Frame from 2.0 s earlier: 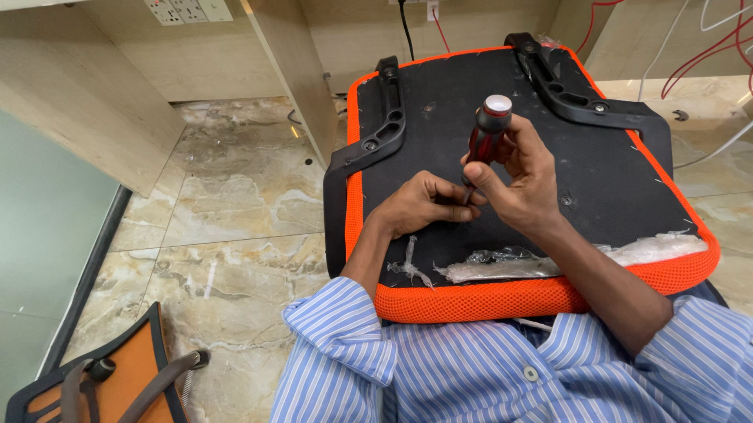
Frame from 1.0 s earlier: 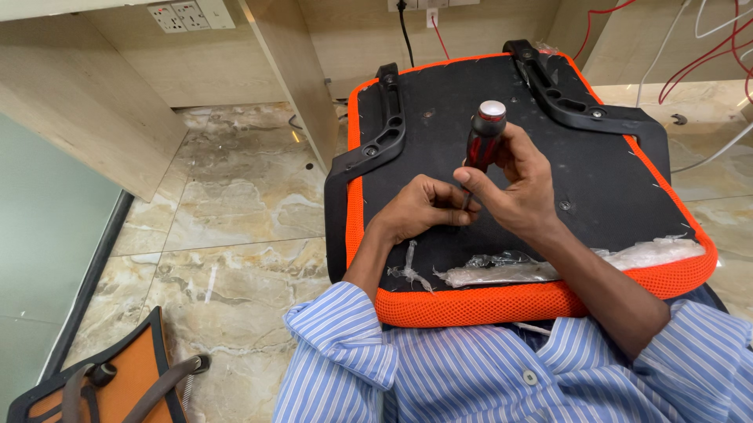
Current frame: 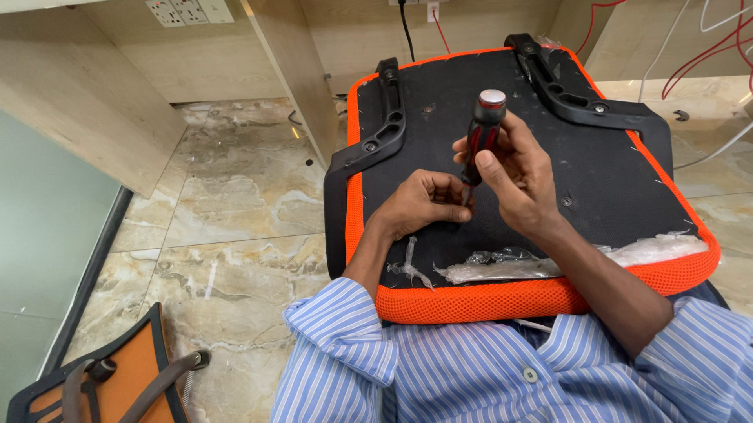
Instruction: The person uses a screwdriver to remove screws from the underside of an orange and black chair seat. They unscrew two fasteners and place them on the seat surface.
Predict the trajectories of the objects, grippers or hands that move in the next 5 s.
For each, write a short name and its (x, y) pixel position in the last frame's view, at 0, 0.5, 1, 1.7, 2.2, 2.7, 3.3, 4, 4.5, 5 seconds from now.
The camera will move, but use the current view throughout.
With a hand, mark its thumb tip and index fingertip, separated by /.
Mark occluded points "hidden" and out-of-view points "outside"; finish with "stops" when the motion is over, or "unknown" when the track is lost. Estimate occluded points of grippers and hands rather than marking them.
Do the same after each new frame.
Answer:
red and black screwdriver: (480, 142) (474, 142) (482, 135) (476, 139) (483, 141) (481, 137) (483, 147) (496, 146) (520, 140) (502, 137)
right hand: (480, 157)/(482, 111) (476, 159)/(478, 117) (476, 154)/(482, 113) (467, 161)/(484, 109) (477, 159)/(483, 118) (481, 153)/(483, 111) (464, 170)/(479, 132) (470, 165)/(495, 107) (510, 160)/(528, 105) (474, 161)/(509, 98)

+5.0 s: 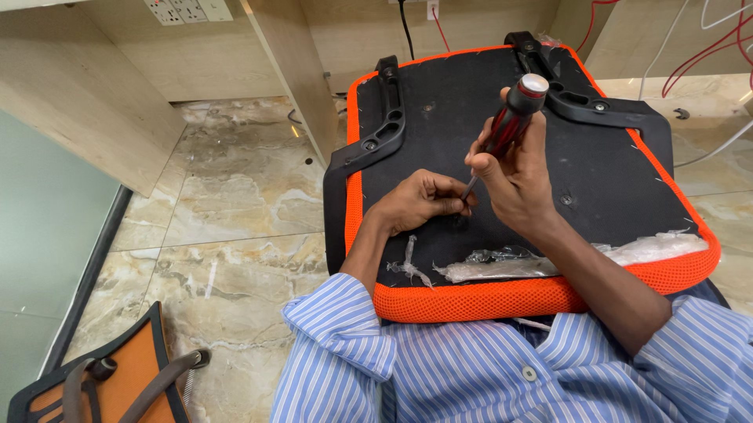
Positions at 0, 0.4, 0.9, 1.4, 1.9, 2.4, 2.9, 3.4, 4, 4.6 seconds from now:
red and black screwdriver: (501, 136) (488, 132) (477, 127) (478, 132) (472, 131) (468, 129) (477, 132) (480, 132) (470, 136) (471, 124)
right hand: (474, 160)/(509, 97) (464, 156)/(498, 95) (471, 155)/(473, 119) (466, 161)/(471, 126) (466, 161)/(471, 124) (463, 163)/(476, 115) (455, 168)/(468, 123) (458, 169)/(469, 123) (457, 171)/(468, 128) (471, 159)/(476, 110)

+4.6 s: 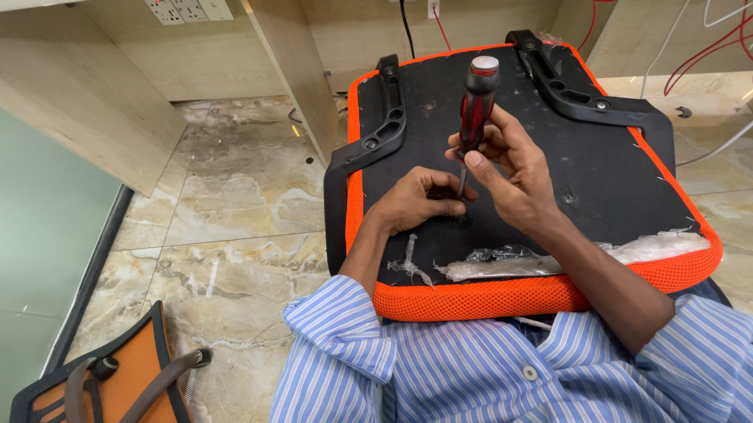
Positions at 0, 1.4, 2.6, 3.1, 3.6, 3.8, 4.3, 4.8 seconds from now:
left hand: (464, 211)/(472, 197) (464, 201)/(467, 193) (464, 200)/(471, 189) (463, 200)/(475, 192) (463, 203)/(467, 192) (461, 197)/(472, 188) (463, 198)/(462, 184) (458, 203)/(466, 183)
right hand: (471, 158)/(477, 109) (456, 169)/(465, 128) (464, 161)/(478, 104) (470, 157)/(474, 112) (460, 162)/(473, 116) (470, 155)/(473, 117) (471, 156)/(482, 104) (474, 151)/(488, 108)

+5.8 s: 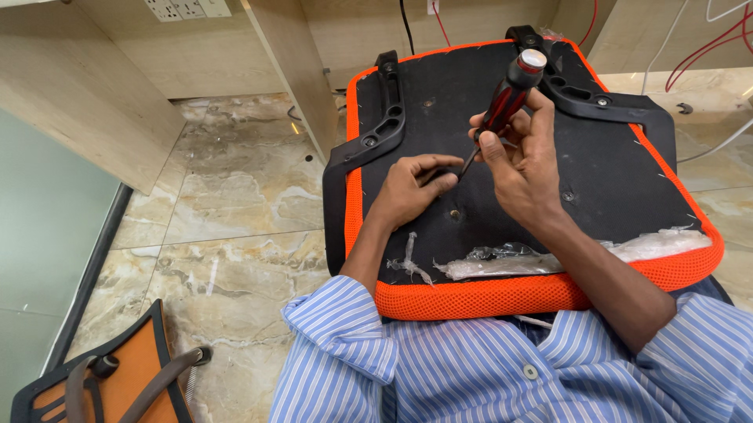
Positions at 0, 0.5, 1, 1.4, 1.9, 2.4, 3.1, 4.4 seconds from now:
red and black screwdriver: (497, 115) (497, 115) (590, 108) (642, 107) (718, 153) (714, 149) (690, 167) (691, 161)
left hand: (451, 184)/(457, 167) (468, 188)/(468, 177) (535, 203)/(531, 188) (588, 208)/(576, 194) (535, 186)/(553, 153) (547, 188)/(556, 166) (562, 200)/(574, 194) (574, 197)/(574, 192)
right hand: (484, 134)/(512, 89) (486, 134)/(514, 85) (570, 122)/(614, 78) (614, 127)/(649, 89) (684, 165)/(709, 136) (687, 156)/(682, 143) (659, 176)/(699, 153) (645, 176)/(689, 144)

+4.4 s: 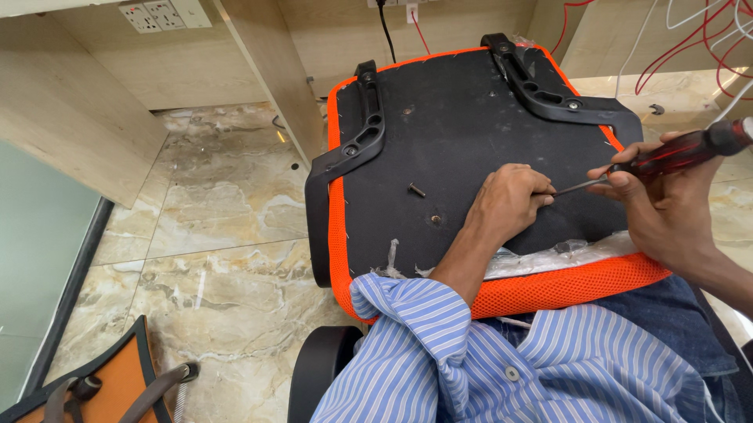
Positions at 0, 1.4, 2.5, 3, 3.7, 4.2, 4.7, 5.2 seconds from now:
red and black screwdriver: (659, 160) (654, 157) (597, 119) (612, 129) (587, 117) (598, 124) (596, 121) (595, 118)
right hand: (616, 175)/(656, 144) (609, 176)/(652, 141) (570, 138)/(591, 121) (584, 132)/(589, 129) (574, 121)/(579, 122) (574, 110)/(581, 147) (558, 130)/(579, 140) (561, 119)/(575, 136)

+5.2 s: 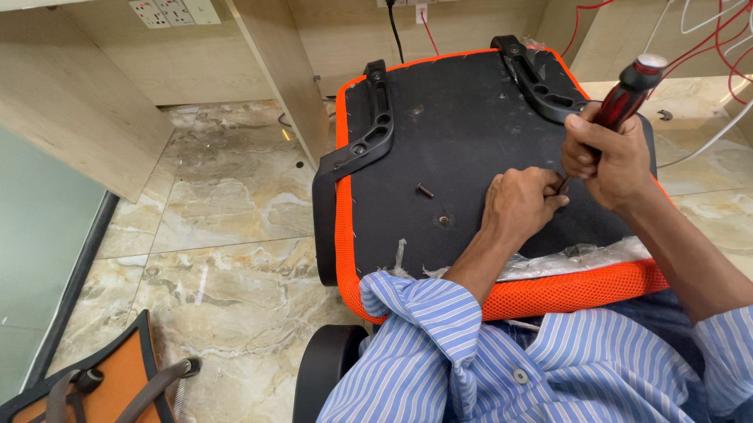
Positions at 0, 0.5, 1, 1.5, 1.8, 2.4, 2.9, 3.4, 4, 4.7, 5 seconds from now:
red and black screwdriver: (608, 120) (604, 128) (609, 124) (626, 121) (617, 125) (617, 124) (610, 124) (615, 122) (618, 121) (618, 136) (611, 128)
right hand: (574, 120)/(588, 138) (572, 90)/(591, 123) (597, 98)/(599, 109) (618, 90)/(632, 101) (586, 91)/(607, 118) (589, 95)/(624, 90) (588, 71)/(604, 105) (584, 98)/(616, 104) (592, 112)/(627, 113) (607, 100)/(600, 131) (594, 108)/(602, 137)

